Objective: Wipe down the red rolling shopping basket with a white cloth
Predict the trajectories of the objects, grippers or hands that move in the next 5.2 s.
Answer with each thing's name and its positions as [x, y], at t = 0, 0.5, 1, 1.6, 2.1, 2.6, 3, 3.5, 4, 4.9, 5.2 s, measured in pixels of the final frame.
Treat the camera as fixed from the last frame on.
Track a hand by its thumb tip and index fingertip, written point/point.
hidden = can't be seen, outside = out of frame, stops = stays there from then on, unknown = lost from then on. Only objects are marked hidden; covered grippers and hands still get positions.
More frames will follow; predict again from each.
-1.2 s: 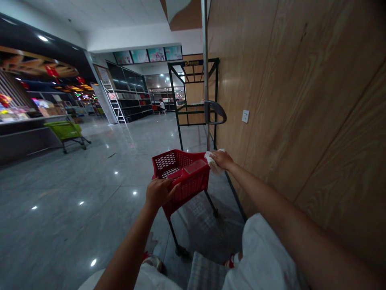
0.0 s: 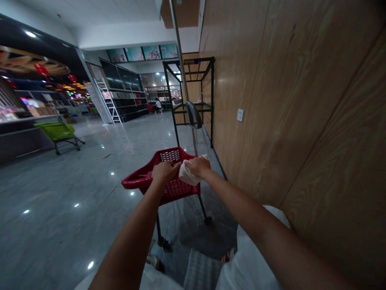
red rolling shopping basket: [171, 176] [170, 177] [173, 176] [173, 176] [178, 176] [177, 175] [181, 176] [192, 178] [199, 182] [197, 185] [197, 184]
white cloth: [189, 172] [192, 172] [202, 170] [200, 175] [190, 178] [171, 183] [183, 180] [188, 184] [185, 189] [190, 192] [214, 192]
left hand: [182, 163]/[174, 168] [180, 164]/[173, 170] [173, 168]/[168, 175] [165, 161]/[163, 161] [184, 175]/[177, 179] [153, 177]/[150, 185] [147, 173]/[151, 169] [180, 178]/[178, 177] [180, 179]/[180, 183] [180, 177]/[177, 183] [178, 177]/[175, 184]
right hand: [183, 162]/[189, 166] [188, 174]/[187, 168] [200, 164]/[198, 167] [201, 166]/[199, 167] [189, 172]/[184, 170] [167, 180]/[167, 177] [185, 177]/[181, 173] [191, 181]/[188, 177] [184, 182]/[179, 174] [192, 188]/[192, 187] [214, 189]/[216, 187]

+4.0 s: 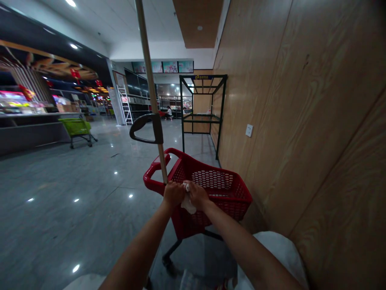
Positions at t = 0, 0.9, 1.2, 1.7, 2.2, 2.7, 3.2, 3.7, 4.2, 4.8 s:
red rolling shopping basket: [202, 193] [200, 196] [200, 196] [195, 196] [189, 196] stops
white cloth: [188, 199] [192, 203] [217, 206] [191, 206] [179, 204] [212, 208] [178, 203] [203, 206] [204, 209] [178, 202]
left hand: [184, 188]/[183, 192] [183, 185]/[179, 191] [182, 185]/[178, 192] [175, 187]/[171, 195] [170, 187]/[168, 195] [169, 189]/[166, 197] [170, 189]/[168, 196] stops
right hand: [187, 191]/[183, 182] [194, 199]/[195, 198] [217, 203]/[220, 201] [193, 203]/[193, 201] [179, 200]/[180, 196] [212, 208]/[212, 201] [176, 202]/[179, 196] [202, 207]/[204, 192] [208, 207]/[206, 200] [174, 202]/[171, 191]

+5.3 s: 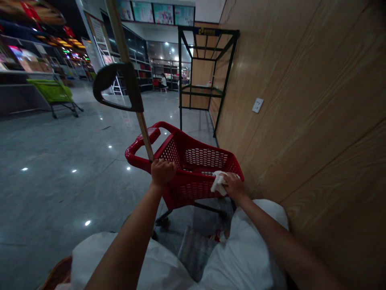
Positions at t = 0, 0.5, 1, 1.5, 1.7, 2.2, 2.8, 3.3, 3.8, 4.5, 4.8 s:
red rolling shopping basket: [188, 168] [191, 169] [188, 168] [192, 169] [188, 168] [193, 169] [191, 170] [193, 169] [195, 170] [191, 162] [187, 153]
white cloth: [219, 182] [182, 177] [214, 182] [190, 180] [213, 184] [181, 174] [220, 184] [193, 179] [213, 183] [219, 183] [198, 182]
left hand: [174, 162]/[172, 169] [173, 163]/[170, 169] [172, 162]/[170, 169] [171, 163]/[168, 170] [172, 163]/[170, 171] [176, 162]/[174, 170] [176, 162]/[174, 170] [174, 163]/[171, 170] [174, 161]/[171, 169] [168, 151]/[168, 148] [198, 165]/[195, 160]
right hand: [223, 182]/[220, 175] [183, 178]/[181, 169] [215, 185]/[212, 175] [192, 182]/[190, 173] [217, 187]/[213, 178] [180, 176]/[178, 166] [223, 186]/[219, 178] [196, 184]/[194, 174] [211, 184]/[213, 177] [224, 185]/[219, 177] [200, 186]/[195, 176]

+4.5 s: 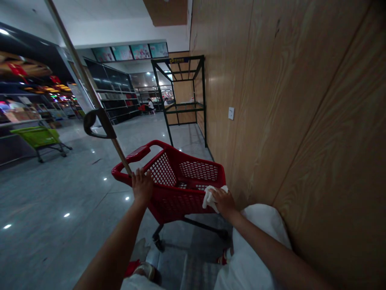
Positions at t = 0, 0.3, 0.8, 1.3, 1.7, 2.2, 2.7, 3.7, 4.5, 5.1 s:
red rolling shopping basket: [179, 182] [173, 174] [169, 176] [169, 177] [168, 177] [170, 175] [171, 175] [170, 174] [171, 169] [174, 157]
white cloth: [211, 197] [189, 201] [190, 200] [198, 201] [194, 204] [187, 204] [188, 203] [182, 210] [178, 206] [180, 180]
left hand: [153, 176]/[154, 173] [185, 184]/[182, 179] [181, 196]/[180, 200] [182, 202]/[183, 205] [182, 203]/[182, 207] [179, 201]/[179, 205] [173, 200]/[173, 190] [176, 200]/[176, 192] [169, 198]/[173, 187] [169, 181]/[171, 174]
right hand: [216, 198]/[210, 190] [192, 205]/[186, 195] [190, 200]/[184, 196] [201, 202]/[193, 196] [200, 206]/[190, 199] [185, 212]/[181, 203] [190, 208]/[183, 197] [178, 213]/[172, 196] [175, 206]/[173, 200] [171, 186]/[171, 181]

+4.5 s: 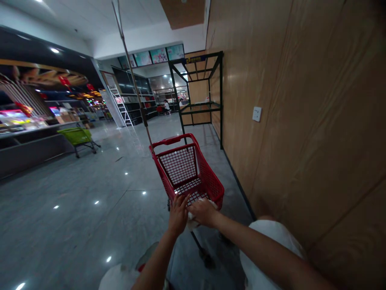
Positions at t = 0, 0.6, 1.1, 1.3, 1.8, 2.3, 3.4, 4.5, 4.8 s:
red rolling shopping basket: [187, 175] [190, 161] [192, 159] [193, 158] [192, 162] [192, 164] [197, 166] stops
white cloth: [194, 217] [196, 187] [210, 177] [201, 184] [216, 181] [206, 188] [216, 188] [214, 195] [222, 189]
left hand: [185, 207]/[190, 195] [185, 187]/[187, 178] [189, 182]/[192, 174] [191, 182]/[193, 175] [190, 187]/[194, 178] [190, 190]/[194, 180] [196, 193]/[198, 185] [199, 193]/[203, 187] [200, 193]/[203, 186]
right hand: [191, 217]/[189, 210] [187, 193]/[186, 187] [210, 180]/[205, 175] [198, 187]/[193, 181] [216, 182]/[209, 178] [206, 191]/[200, 186] [210, 197]/[210, 187] [216, 198]/[210, 191] [222, 192]/[216, 187]

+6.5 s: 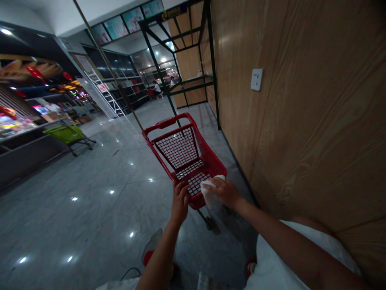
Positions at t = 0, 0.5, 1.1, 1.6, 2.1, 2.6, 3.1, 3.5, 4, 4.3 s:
red rolling shopping basket: [185, 158] [183, 162] [177, 178] [178, 179] [180, 180] [180, 182] [179, 193] [182, 193] [192, 185] [192, 187]
white cloth: [209, 188] [211, 193] [201, 178] [195, 181] [190, 207] [184, 206] [183, 213] [204, 190] [178, 211] [209, 187]
left hand: [186, 193]/[190, 186] [176, 198]/[182, 192] [163, 203]/[166, 191] [188, 211]/[187, 213] [186, 213]/[186, 213] [188, 217]/[185, 216] [171, 228]/[172, 226] [164, 230]/[164, 229] [163, 221]/[165, 212] [157, 221]/[163, 215]
right hand: [215, 189]/[202, 186] [212, 191]/[205, 188] [204, 179]/[196, 174] [198, 185]/[187, 179] [189, 200]/[176, 194] [180, 221]/[175, 207] [179, 224]/[172, 211] [205, 189]/[197, 188] [175, 213]/[167, 207] [208, 188]/[198, 186]

